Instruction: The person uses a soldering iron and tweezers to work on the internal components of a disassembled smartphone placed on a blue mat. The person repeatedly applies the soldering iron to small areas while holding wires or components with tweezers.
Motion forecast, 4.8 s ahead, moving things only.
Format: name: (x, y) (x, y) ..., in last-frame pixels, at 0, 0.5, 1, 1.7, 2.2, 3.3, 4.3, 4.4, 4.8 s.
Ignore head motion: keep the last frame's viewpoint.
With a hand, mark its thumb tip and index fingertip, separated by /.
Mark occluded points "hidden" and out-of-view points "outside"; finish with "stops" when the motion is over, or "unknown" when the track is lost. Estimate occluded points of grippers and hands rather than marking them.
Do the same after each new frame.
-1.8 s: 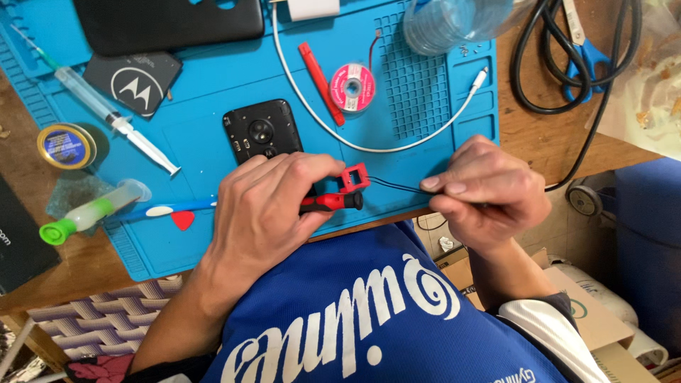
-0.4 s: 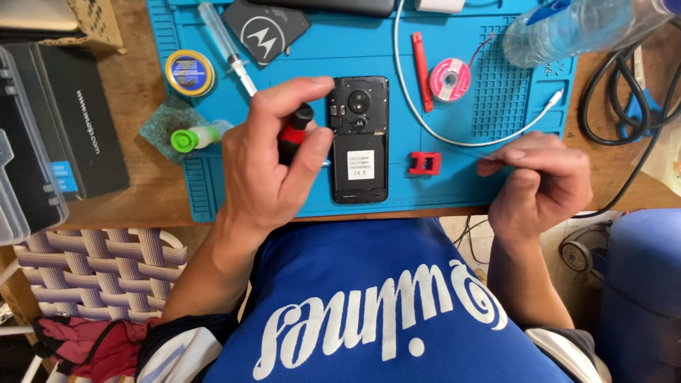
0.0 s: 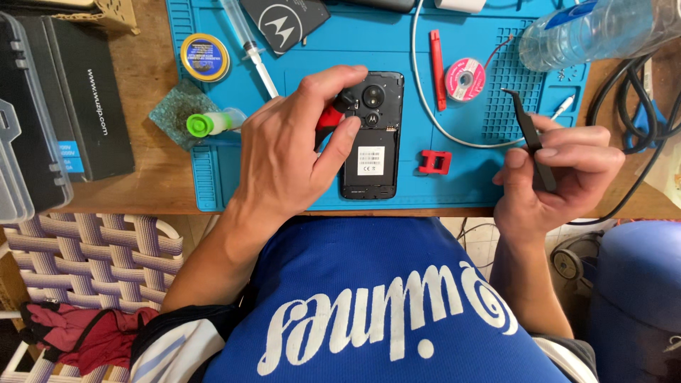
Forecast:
red and black precision screwdriver: (331, 117) (297, 147) (337, 188) (371, 225) (366, 227) (371, 224) (393, 238) (382, 241) (385, 248)
black curved tweezers: (533, 140) (513, 150) (487, 163) (497, 173) (493, 169) stops
left hand: (352, 115)/(357, 75) (278, 145)/(277, 116) (343, 198)/(343, 166) (376, 240)/(351, 234) (366, 244)/(337, 237) (371, 241)/(343, 235) (378, 243)/(397, 255) (383, 248)/(389, 261) (382, 260)/(397, 275)
right hand: (523, 151)/(554, 159) (522, 150)/(539, 158) (507, 143)/(519, 142) (496, 195)/(493, 187) (490, 187)/(490, 182) (487, 183)/(484, 183) stops

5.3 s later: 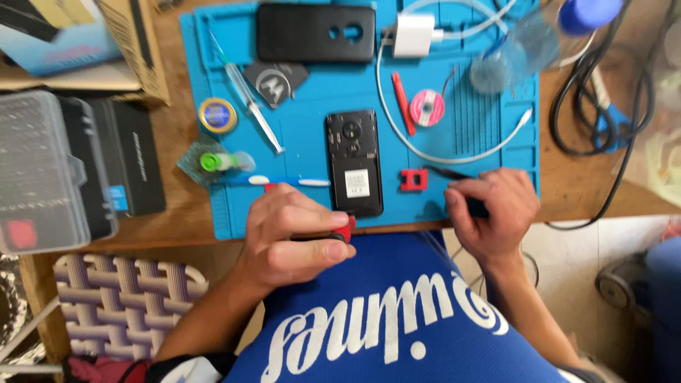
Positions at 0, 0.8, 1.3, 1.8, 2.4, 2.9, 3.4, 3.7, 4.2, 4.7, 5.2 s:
red and black precision screwdriver: (342, 231) (340, 229) (340, 228) (340, 220) (340, 207) (342, 218) (340, 222) (340, 210) (350, 222) (349, 218) (349, 214)
left hand: (340, 255)/(342, 254) (349, 253)/(358, 257) (336, 237)/(343, 239) (351, 239)/(348, 234) (341, 221)/(346, 213) (354, 236)/(352, 233) (351, 240)/(335, 223) (333, 224)/(339, 215) (365, 233)/(344, 227) (345, 232)/(363, 222) (354, 229)/(364, 217)
right hand: (447, 192)/(451, 189) (450, 197)/(452, 206) (450, 197)/(452, 206) (447, 195)/(452, 194) stops

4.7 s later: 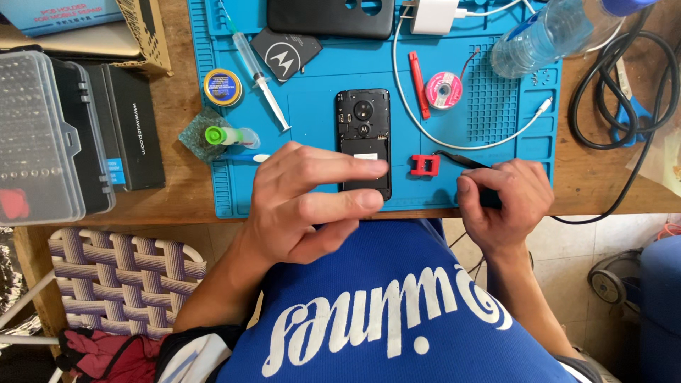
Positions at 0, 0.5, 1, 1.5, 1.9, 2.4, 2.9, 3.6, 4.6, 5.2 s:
red and black precision screwdriver: (360, 197) (359, 193) (359, 189) (355, 184) (364, 189) hidden hidden hidden hidden (367, 189)
left hand: (354, 213)/(374, 202) (363, 209)/(375, 197) (359, 215)/(369, 175) (370, 203)/(359, 171) (360, 201)/(365, 166) (378, 236)/(359, 143) (358, 216)/(349, 140) (349, 219)/(349, 141) (348, 214)/(337, 179) (356, 183)/(346, 125)
right hand: (466, 173)/(467, 184) (458, 180)/(463, 181) (437, 190)/(443, 187) (452, 179)/(454, 177) (466, 186)/(466, 193) (332, 275)/(362, 220) (333, 240)/(361, 205) (320, 221)/(342, 210) (330, 227)/(338, 205) (344, 188)/(346, 166)

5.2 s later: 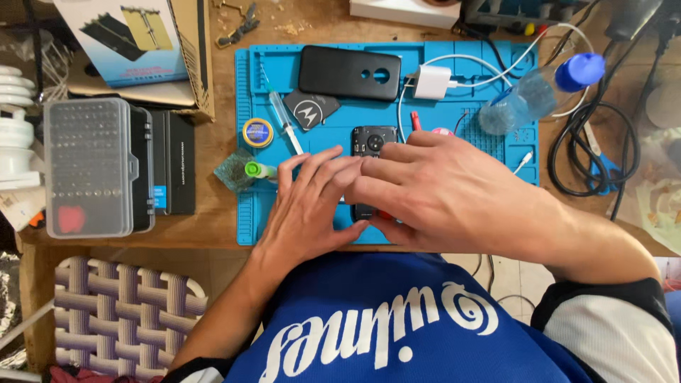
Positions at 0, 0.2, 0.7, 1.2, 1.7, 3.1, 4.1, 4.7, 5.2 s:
red and black precision screwdriver: (383, 215) (383, 214) (383, 211) (383, 209) (376, 212) (394, 181) (311, 159) stops
black curved tweezers: hidden hidden hidden hidden hidden hidden (475, 202) (472, 201) (458, 179)
green-capped flux tube: (262, 170) (243, 167) (228, 148) stops
left hand: (369, 215)/(363, 164) (351, 201)/(342, 147) (357, 199)/(361, 184) (359, 200)/(355, 185) (357, 198)/(359, 187) (387, 197)/(379, 179) (321, 166)/(335, 157) (325, 163)/(338, 155) (321, 165)/(330, 152)
right hand: (363, 214)/(366, 196) (371, 211)/(379, 201) (391, 218)/(356, 209) (357, 237)/(372, 191) (389, 194)/(365, 198) (367, 203)/(373, 168) (479, 208)/(486, 201) (471, 206)/(478, 201) (450, 183)/(450, 172)

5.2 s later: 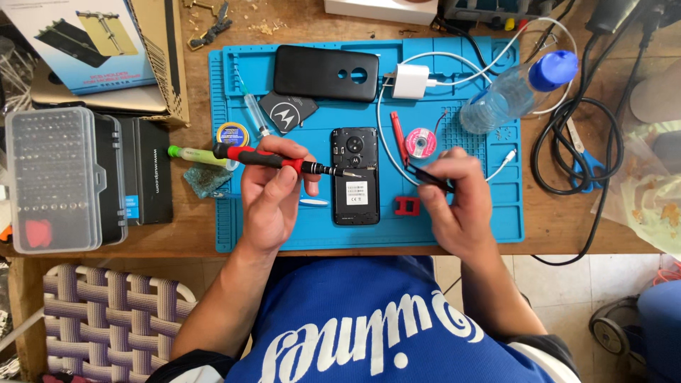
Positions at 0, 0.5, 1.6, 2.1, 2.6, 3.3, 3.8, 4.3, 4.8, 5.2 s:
red and black precision screwdriver: (281, 162) (278, 167) (283, 173) (284, 172) (286, 167) (287, 170) (286, 170) (288, 174) (368, 197) (367, 186)
black curved tweezers: (434, 181) (424, 197) (414, 202) (409, 202) (456, 200) (450, 205) (446, 206) (446, 204) (447, 204) (446, 199)
small red magnetizer block: (408, 206) (408, 206) (408, 206) (408, 206) (408, 206) (408, 206) (408, 200) (408, 197) stops
left hand: (290, 171)/(302, 156) (294, 180)/(303, 162) (300, 186)/(310, 168) (301, 186)/(311, 168) (300, 178)/(306, 166) (305, 181)/(312, 169) (307, 182)/(314, 169) (308, 181)/(316, 181) (375, 199)/(372, 194) (373, 188)/(376, 179)
right hand: (425, 186)/(425, 174) (412, 205)/(411, 184) (407, 204)/(407, 194) (406, 204)/(408, 194) (453, 199)/(458, 201) (446, 207)/(462, 211) (444, 209)/(458, 212) (443, 207)/(461, 210) (443, 205)/(455, 209) (440, 201)/(453, 202)

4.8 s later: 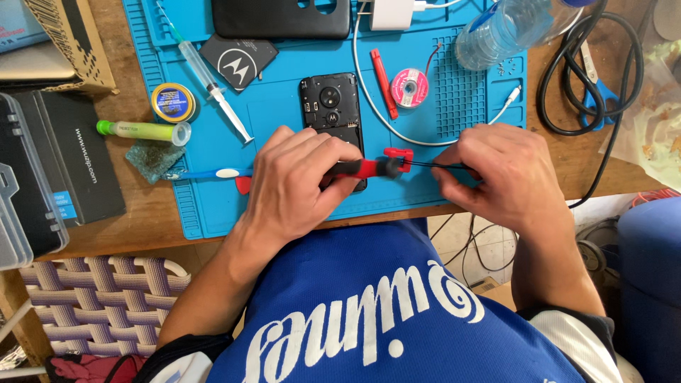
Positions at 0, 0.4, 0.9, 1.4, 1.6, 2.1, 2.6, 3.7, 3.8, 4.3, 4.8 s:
red and black precision screwdriver: (349, 168) (347, 154) (357, 138) (357, 141) (362, 144) (366, 146) (368, 149) (305, 150) (294, 149) (294, 179) (305, 176)
black curved tweezers: (442, 165) (440, 158) (444, 157) (458, 159) (463, 163) (456, 164) (455, 164) (464, 149) (468, 139) (458, 128) (456, 126)
left hand: (358, 169)/(353, 164) (354, 156)/(357, 145) (363, 151)/(376, 101) (358, 155)/(374, 109) (358, 157)/(379, 114) (357, 160)/(380, 120) (356, 161)/(381, 121) (317, 163)/(324, 116) (307, 162)/(312, 112) (311, 188)/(306, 152) (318, 185)/(321, 147)
right hand: (437, 166)/(451, 170) (434, 161)/(448, 162) (438, 158)/(448, 160) (457, 159)/(469, 166) (465, 161)/(478, 171) (459, 153)/(472, 167) (454, 159)/(473, 164) (456, 147)/(465, 147) (459, 134)/(470, 136) (458, 128)/(470, 129) (459, 126)/(466, 126)

